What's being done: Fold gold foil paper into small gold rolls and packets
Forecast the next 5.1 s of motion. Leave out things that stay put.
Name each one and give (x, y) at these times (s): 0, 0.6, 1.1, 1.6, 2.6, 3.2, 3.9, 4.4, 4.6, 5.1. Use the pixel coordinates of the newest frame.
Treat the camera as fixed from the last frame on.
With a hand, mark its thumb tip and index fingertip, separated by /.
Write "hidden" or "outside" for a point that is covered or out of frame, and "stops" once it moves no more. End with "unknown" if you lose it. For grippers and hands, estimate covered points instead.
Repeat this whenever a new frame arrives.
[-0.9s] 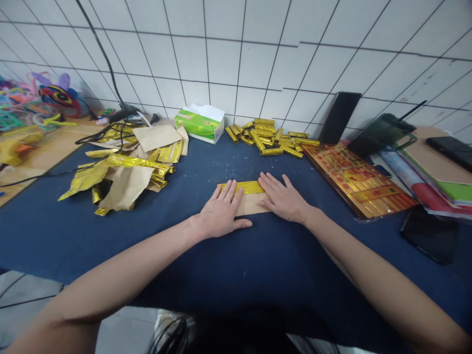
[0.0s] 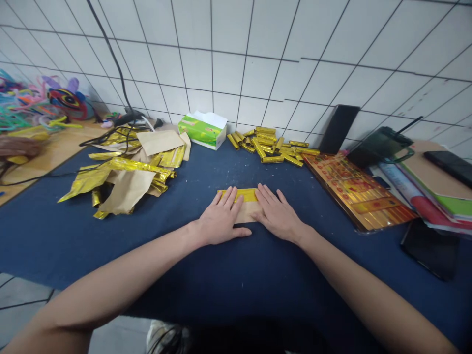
left hand: (251, 233)/(241, 197) (273, 232)/(264, 192) (244, 223)/(237, 191) (244, 222)/(239, 191) (234, 216)/(238, 208) (230, 200)/(237, 193) (240, 213)/(244, 202) (246, 225)/(243, 203) (250, 239)/(244, 202) (251, 242)/(246, 202)
right hand: (253, 213)/(255, 191) (253, 210)/(254, 190) (254, 209)/(256, 190) (244, 213)/(247, 191) (264, 216)/(260, 209) (261, 203)/(266, 207) (261, 202)/(262, 201) (260, 202)/(255, 196) stops

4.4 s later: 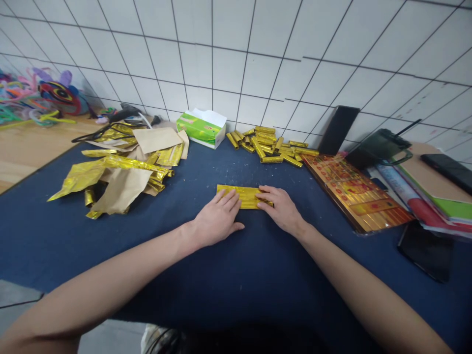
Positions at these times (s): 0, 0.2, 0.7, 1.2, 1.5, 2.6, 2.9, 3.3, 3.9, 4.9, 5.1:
left hand: (244, 226)/(242, 203) (248, 240)/(243, 202) (250, 243)/(245, 202) (250, 241)/(247, 201) (251, 241)/(246, 202) (249, 247)/(248, 207) (249, 249)/(247, 206) (249, 249)/(246, 207) (247, 249)/(250, 209) (246, 231)/(250, 205) (247, 239)/(251, 207)
right hand: (259, 202)/(254, 197) (260, 203)/(254, 197) (262, 203)/(254, 198) (262, 204)/(254, 196) (262, 204)/(254, 197) (264, 199)/(252, 192) (259, 200)/(252, 186) (250, 219)/(248, 192) (258, 202)/(251, 188) (260, 197)/(261, 200) (259, 198)/(261, 198)

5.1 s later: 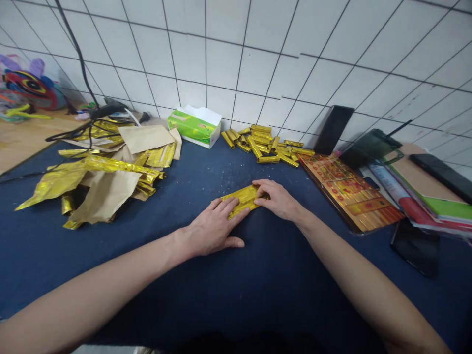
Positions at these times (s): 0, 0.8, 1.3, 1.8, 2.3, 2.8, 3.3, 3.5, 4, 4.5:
left hand: (244, 244)/(248, 210) (246, 253)/(249, 211) (246, 254)/(247, 212) unknown
right hand: (256, 200)/(258, 200) (256, 200)/(254, 196) (237, 224)/(236, 196) (236, 230)/(237, 197) (239, 221)/(244, 193) (248, 233)/(237, 197) (251, 212)/(248, 193) (249, 214)/(247, 192) (250, 213)/(249, 192) (234, 227)/(229, 197)

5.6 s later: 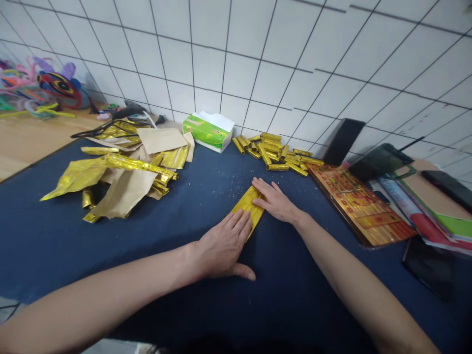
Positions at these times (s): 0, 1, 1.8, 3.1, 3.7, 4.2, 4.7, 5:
gold foil paper sheet: (247, 210) (248, 213) (251, 227) stops
left hand: (258, 284)/(254, 223) (248, 312)/(254, 236) (263, 334)/(262, 252) (260, 342)/(262, 254) (254, 336)/(257, 261) (256, 342)/(260, 261) stops

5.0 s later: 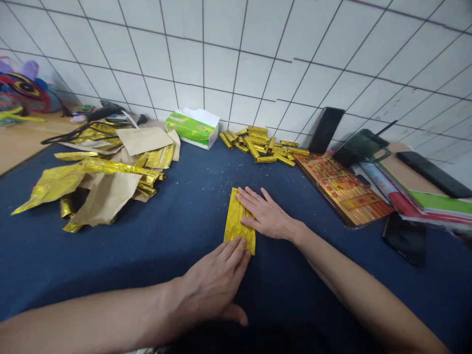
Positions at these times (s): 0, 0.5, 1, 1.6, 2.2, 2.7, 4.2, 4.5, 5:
left hand: (252, 331)/(251, 252) (250, 328)/(253, 250) (253, 333)/(251, 254) (251, 335)/(252, 251) (251, 331)/(252, 252) (252, 329)/(251, 252) (238, 238)/(244, 241) (238, 236)/(248, 237) (242, 264)/(250, 231)
right hand: (241, 221)/(234, 196) (245, 227)/(229, 213) (242, 209)/(230, 199) (253, 190)/(253, 193) (249, 191)/(250, 193) (250, 192)/(252, 194) (236, 246)/(229, 200) (260, 230)/(248, 222) (257, 237)/(250, 240)

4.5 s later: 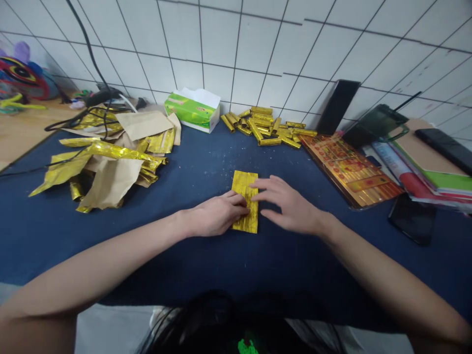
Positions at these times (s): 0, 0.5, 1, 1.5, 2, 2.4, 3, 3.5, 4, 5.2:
left hand: (240, 216)/(250, 218) (244, 241)/(252, 212) (242, 212)/(247, 216) (239, 208)/(238, 211) (237, 205)/(237, 201) (236, 207)/(251, 194) (238, 209)/(248, 200) (243, 211)/(247, 199) (243, 213)/(247, 198) (251, 259)/(246, 223)
right hand: (262, 211)/(250, 204) (259, 217)/(252, 220) (258, 208)/(255, 212) (256, 205)/(255, 208) (257, 205)/(255, 202) (257, 204)/(259, 201) (259, 203)/(254, 206) (259, 206)/(257, 211) (251, 230)/(240, 216) (259, 230)/(251, 216)

